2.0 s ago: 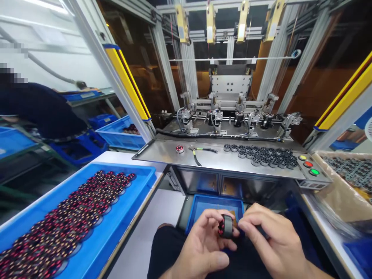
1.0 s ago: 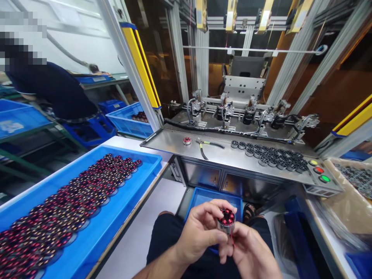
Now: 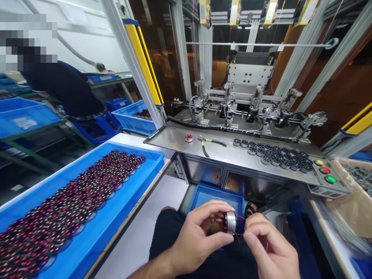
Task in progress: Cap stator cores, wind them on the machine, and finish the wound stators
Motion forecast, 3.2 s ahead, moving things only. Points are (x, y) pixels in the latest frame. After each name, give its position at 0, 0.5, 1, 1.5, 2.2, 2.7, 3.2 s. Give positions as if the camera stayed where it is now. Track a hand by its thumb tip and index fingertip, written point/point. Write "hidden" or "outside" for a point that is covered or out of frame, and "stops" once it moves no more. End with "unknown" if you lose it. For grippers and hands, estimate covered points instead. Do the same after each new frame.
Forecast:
wound stator with red coils: (230, 222) (231, 234) (226, 250) (217, 241) (177, 209) (177, 214) (208, 214)
green and black handled cutters: (208, 144) (208, 144) (208, 144) (208, 144) (208, 144) (234, 145) hidden
left hand: (234, 242)/(232, 212) (230, 245)/(241, 226) (230, 263)/(245, 241) (222, 247)/(232, 232) (179, 219)/(180, 201) (177, 210)/(182, 204) (211, 222)/(210, 203)
right hand: (245, 231)/(246, 242) (251, 244)/(250, 240) (238, 239)/(246, 255) (227, 245)/(226, 254) (200, 145)/(204, 139) (230, 147)/(221, 149) unknown

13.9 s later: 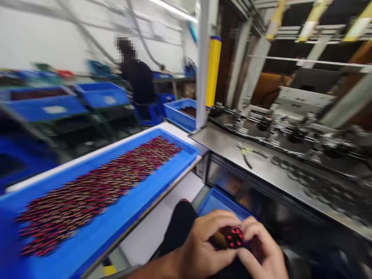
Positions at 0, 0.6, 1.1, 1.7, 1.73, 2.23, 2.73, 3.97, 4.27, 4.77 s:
wound stator with red coils: (234, 237) (247, 250) (243, 241) (246, 248) (247, 249) (250, 254) (253, 251) (265, 260) (265, 250) (273, 257)
left hand: (245, 258)/(248, 231) (249, 264)/(255, 238) (249, 264)/(251, 232) (250, 268)/(254, 236) (250, 268)/(254, 237) outside/(263, 244) (253, 273)/(265, 240) outside/(266, 251) (259, 267)/(268, 259) (251, 269)/(253, 255)

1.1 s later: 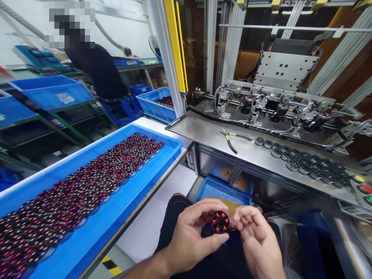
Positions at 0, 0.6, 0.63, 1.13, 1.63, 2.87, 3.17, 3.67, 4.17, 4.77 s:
wound stator with red coils: (220, 222) (223, 228) (224, 228) (226, 233) (229, 230) (238, 236) (239, 226) (243, 234) (240, 232) (241, 242)
left hand: (228, 240)/(226, 213) (229, 243)/(229, 216) (229, 244)/(229, 216) (230, 255)/(236, 222) (231, 248)/(238, 218) (251, 260)/(237, 229) (231, 246)/(244, 232) (221, 250)/(224, 236) (241, 265)/(240, 229) (255, 278)/(244, 229)
right hand: (240, 230)/(236, 220) (237, 230)/(236, 238) (238, 230)/(237, 239) (242, 236)/(240, 242) (244, 249)/(241, 239) (253, 240)/(250, 247) (252, 233)/(249, 240) (255, 230)/(252, 241) (258, 237)/(254, 248) (248, 226)/(244, 242)

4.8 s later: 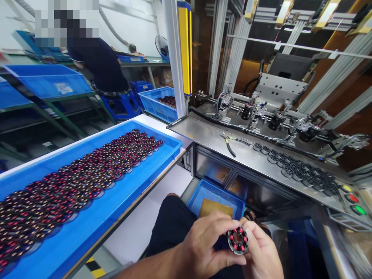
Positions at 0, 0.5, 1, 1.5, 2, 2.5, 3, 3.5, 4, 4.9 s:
wound stator with red coils: (238, 240) (240, 240) (245, 247) (246, 245) (242, 232) (239, 226) (240, 230) (242, 248) (248, 225) (243, 217)
left hand: (250, 274)/(242, 227) (238, 267)/(251, 244) (242, 242)/(245, 243) (242, 246)/(243, 239) (235, 264)/(231, 217) (239, 253)/(240, 224) (241, 238)/(250, 233) (237, 220)/(255, 254) (248, 242)/(243, 218) (244, 237)/(238, 215)
right hand: (244, 226)/(239, 242) (250, 233)/(248, 246) (261, 256)/(257, 256) (258, 257)/(257, 244) (258, 237)/(256, 244) (261, 236)/(256, 242) (262, 238)/(259, 244) (266, 242)/(261, 249) (269, 227)/(265, 238) (254, 235)/(240, 242)

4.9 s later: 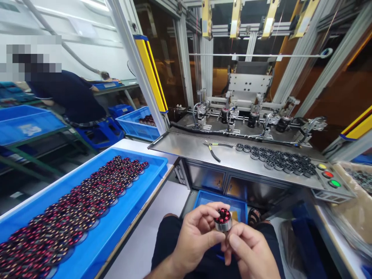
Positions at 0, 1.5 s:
wound stator with red coils: (223, 220) (230, 238)
left hand: (225, 240)/(218, 220) (230, 252)/(240, 229)
right hand: (236, 235)/(227, 246) (260, 240)/(258, 244)

